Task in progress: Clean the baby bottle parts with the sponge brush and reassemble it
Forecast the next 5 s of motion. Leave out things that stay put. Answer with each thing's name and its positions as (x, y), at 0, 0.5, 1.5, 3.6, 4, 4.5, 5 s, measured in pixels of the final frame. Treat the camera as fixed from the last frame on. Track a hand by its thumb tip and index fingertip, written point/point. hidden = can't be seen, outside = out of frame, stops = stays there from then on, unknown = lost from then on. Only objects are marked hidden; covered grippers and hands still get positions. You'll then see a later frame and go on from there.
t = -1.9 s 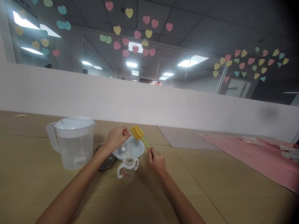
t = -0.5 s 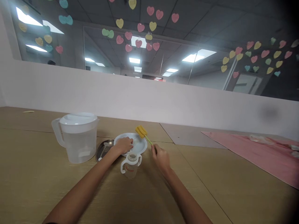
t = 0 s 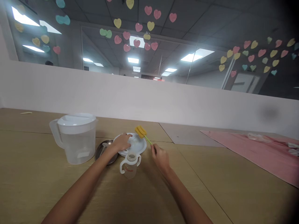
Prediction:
clear dome bottle cap: (128, 139) (126, 126) (133, 132) (110, 146) (110, 146) hidden hidden
clear silicone nipple: hidden hidden hidden hidden (133, 144) (132, 132) (128, 130)
left hand: (129, 144)/(132, 136) (127, 125)/(125, 121) (138, 129)/(131, 130) (134, 146)/(137, 144) (131, 145)/(135, 145) (135, 134)/(134, 132) (129, 131)/(126, 131)

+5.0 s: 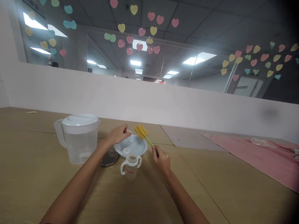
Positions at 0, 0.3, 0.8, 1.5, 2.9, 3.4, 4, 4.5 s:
white screw collar ring: (127, 151) (127, 151) (127, 151) (132, 140) (139, 132) (133, 128) (108, 150) (107, 156)
clear silicone nipple: (129, 132) (110, 150) hidden hidden hidden hidden hidden hidden
left hand: (130, 133)/(127, 133) (111, 149)/(109, 146) unknown

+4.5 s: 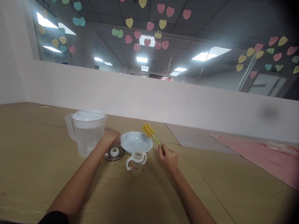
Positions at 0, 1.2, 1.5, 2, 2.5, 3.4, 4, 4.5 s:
yellow sponge brush with green handle: (152, 134) (149, 135) (148, 141) (147, 143) (146, 140) (159, 149) (155, 147) (155, 148)
clear baby bottle with white handles: (136, 164) (129, 128) (130, 128) (136, 132) (134, 130) (148, 161) (142, 162) (142, 162)
left hand: (121, 143)/(119, 142) (133, 132)/(137, 124) (132, 131)/(139, 130) (140, 137)/(146, 137) (137, 135)/(144, 133) (155, 161)/(157, 138) (146, 142)/(145, 135) (136, 144)/(136, 145)
right hand: (160, 146)/(160, 146) (159, 149)/(156, 146) (158, 151)/(155, 148) (157, 151)/(155, 149) (158, 150)/(155, 147) (164, 154)/(164, 157) (159, 155)/(160, 158) (157, 155)/(159, 160)

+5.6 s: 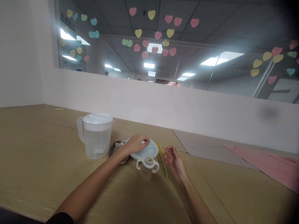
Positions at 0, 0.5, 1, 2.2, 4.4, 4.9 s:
bottle straw with disc and weighted ball: hidden hidden (115, 154) (142, 146) (149, 146) (153, 142)
thin wire straw brush: (157, 147) (149, 152) (151, 150) (151, 161) (154, 163) (156, 163)
right hand: (172, 147)/(168, 149) (162, 149)/(158, 152) (160, 151)/(157, 153) (150, 175)/(150, 176) (156, 166)/(156, 172) (158, 166)/(156, 170)

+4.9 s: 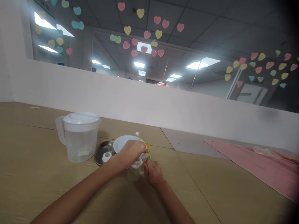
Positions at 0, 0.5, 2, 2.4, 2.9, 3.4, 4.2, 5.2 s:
white screw collar ring: (107, 157) (107, 157) (107, 157) (107, 157) (107, 157) hidden hidden (124, 139)
bottle straw with disc and weighted ball: (141, 140) hidden (131, 140) (127, 145) (134, 138) (143, 147) (134, 162) (133, 165)
thin wire straw brush: (144, 160) (142, 158) (139, 155) (139, 159) (139, 153) hidden hidden (132, 150)
right hand: (145, 163)/(143, 167) (145, 158)/(144, 167) (144, 168)/(147, 180) (146, 161)/(149, 171) (146, 151)/(144, 156) (146, 153)/(143, 153) (146, 154)/(143, 155) (151, 155)/(150, 149)

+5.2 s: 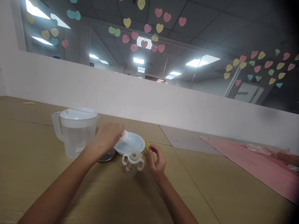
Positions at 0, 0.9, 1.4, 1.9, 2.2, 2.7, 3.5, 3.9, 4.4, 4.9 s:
white screw collar ring: (123, 135) (144, 154) (143, 155) (144, 154) (146, 156) (152, 150) (136, 155) stops
clear silicone nipple: hidden (143, 150) (142, 151) (143, 149) (144, 151) (152, 148) (136, 150) stops
left hand: (119, 133)/(119, 135) (142, 149)/(140, 148) (140, 150)/(140, 148) (141, 149)/(141, 148) (142, 149)/(141, 152) (138, 142)/(135, 143) (131, 166)/(133, 158) (129, 166)/(130, 158) (127, 165)/(130, 158) (130, 168)/(130, 159)
right hand: (150, 152)/(149, 145) (141, 157)/(146, 147) (141, 159)/(146, 148) (141, 155)/(145, 146) (142, 156)/(146, 148) (147, 153)/(155, 147) (136, 158)/(139, 153) (138, 159)/(139, 156) (134, 165)/(131, 165) (138, 154)/(138, 148)

